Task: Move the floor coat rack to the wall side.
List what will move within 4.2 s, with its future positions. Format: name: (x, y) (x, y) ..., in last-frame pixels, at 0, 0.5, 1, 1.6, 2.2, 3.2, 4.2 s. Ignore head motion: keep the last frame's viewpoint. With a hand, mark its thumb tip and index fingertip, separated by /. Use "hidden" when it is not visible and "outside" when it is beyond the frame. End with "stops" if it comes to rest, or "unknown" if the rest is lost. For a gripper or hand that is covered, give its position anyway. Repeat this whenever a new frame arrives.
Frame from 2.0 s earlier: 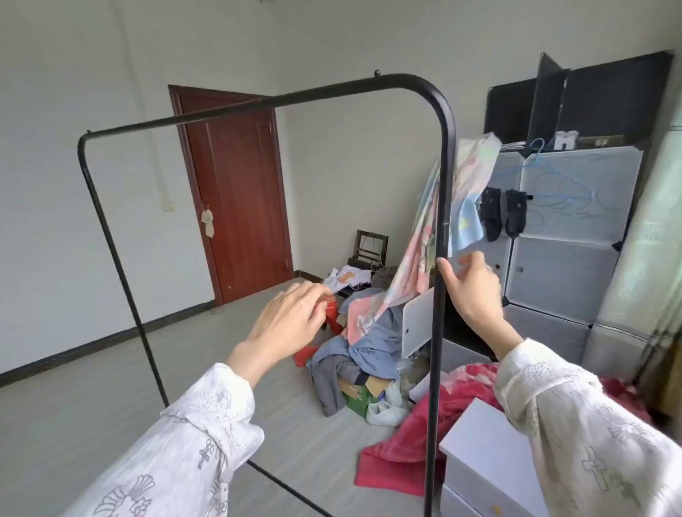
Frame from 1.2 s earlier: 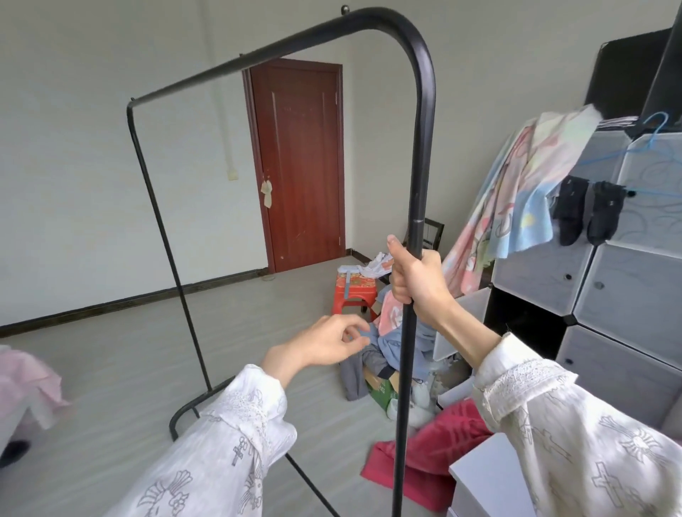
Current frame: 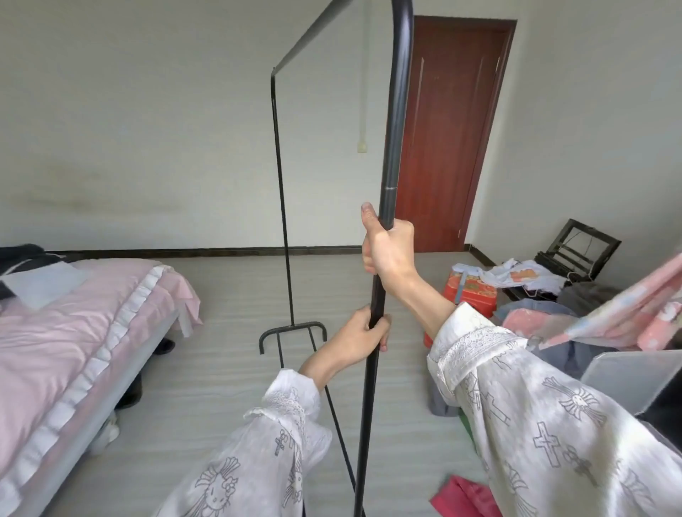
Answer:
black metal coat rack: (336, 256) (310, 221) (307, 197) (302, 180) (286, 169) (263, 160) (256, 156)
left hand: (388, 316)/(385, 327) (349, 263)/(346, 268) (333, 227)/(332, 232) (326, 200)/(325, 206) (307, 184)/(306, 188) (281, 169)/(281, 172) (274, 162)/(274, 164)
right hand: (364, 205)/(383, 235) (328, 179)/(338, 200) (316, 162)/(323, 179) (309, 152)/(318, 162) (291, 146)/(299, 152) (266, 139)/(274, 142) (261, 137)/(269, 139)

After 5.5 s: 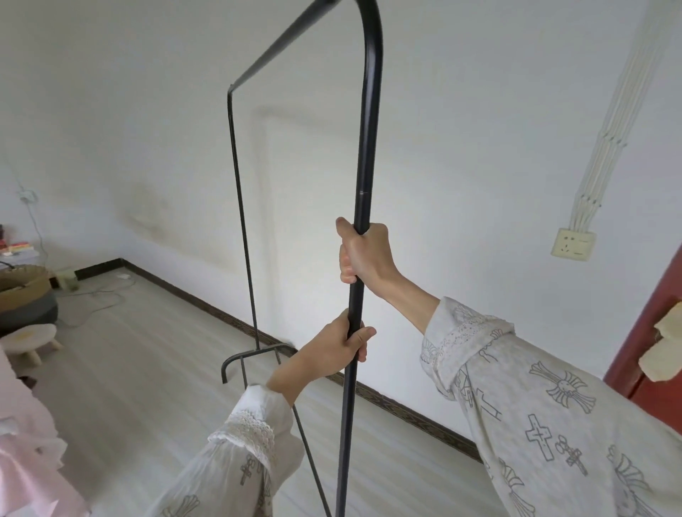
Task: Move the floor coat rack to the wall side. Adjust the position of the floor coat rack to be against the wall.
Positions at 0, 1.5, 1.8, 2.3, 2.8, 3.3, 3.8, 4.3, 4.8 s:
black metal coat rack: (306, 261) (458, 212) (463, 211) (461, 213) (439, 230) (315, 270) stops
left hand: (373, 324)/(364, 336) (494, 241)/(493, 244) (493, 237)/(493, 239) (493, 239)/(490, 243) (465, 270)/(470, 269) (350, 292)/(352, 291) (255, 259)/(261, 256) (190, 236)/(195, 237) (198, 214)/(201, 214)
right hand: (340, 228)/(363, 239) (484, 190)/(504, 194) (484, 186)/(502, 191) (485, 187)/(498, 199) (487, 245)/(503, 251) (382, 265)/(381, 270) (287, 240)/(286, 245) (229, 222)/(230, 227) (222, 216)/(230, 216)

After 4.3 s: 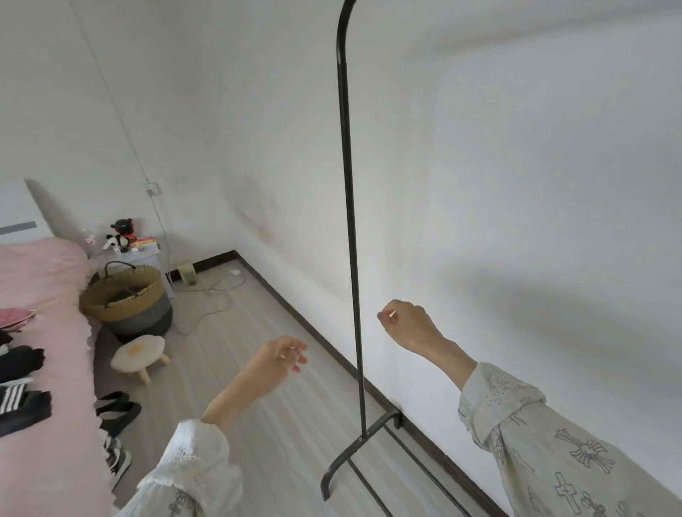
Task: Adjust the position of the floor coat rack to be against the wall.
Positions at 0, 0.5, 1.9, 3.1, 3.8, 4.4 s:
black metal coat rack: (453, 304) (453, 304) (306, 215) (225, 177) (230, 163) (226, 161)
left hand: (295, 351)/(306, 348) (314, 260)/(318, 259) (288, 206)/(285, 209) (216, 174)/(214, 175) (229, 161)/(226, 159) (225, 156)/(224, 159)
right hand: (380, 312)/(380, 320) (354, 262)/(367, 259) (315, 256)/(300, 260) (242, 211)/(232, 214) (246, 192)/(237, 193) (238, 189)/(232, 192)

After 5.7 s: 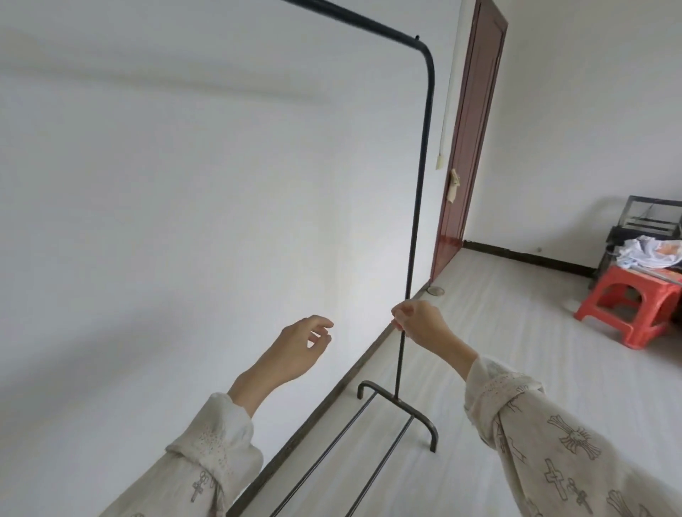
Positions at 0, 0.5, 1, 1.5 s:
black metal coat rack: (309, 261) (309, 261) (309, 261) (376, 214)
left hand: (328, 332)/(335, 325) (388, 249)/(393, 245) (414, 228)/(406, 224) (394, 222)/(391, 223)
right hand: (398, 312)/(390, 318) (438, 234)/(431, 239) (412, 207)/(412, 211) (392, 201)/(393, 205)

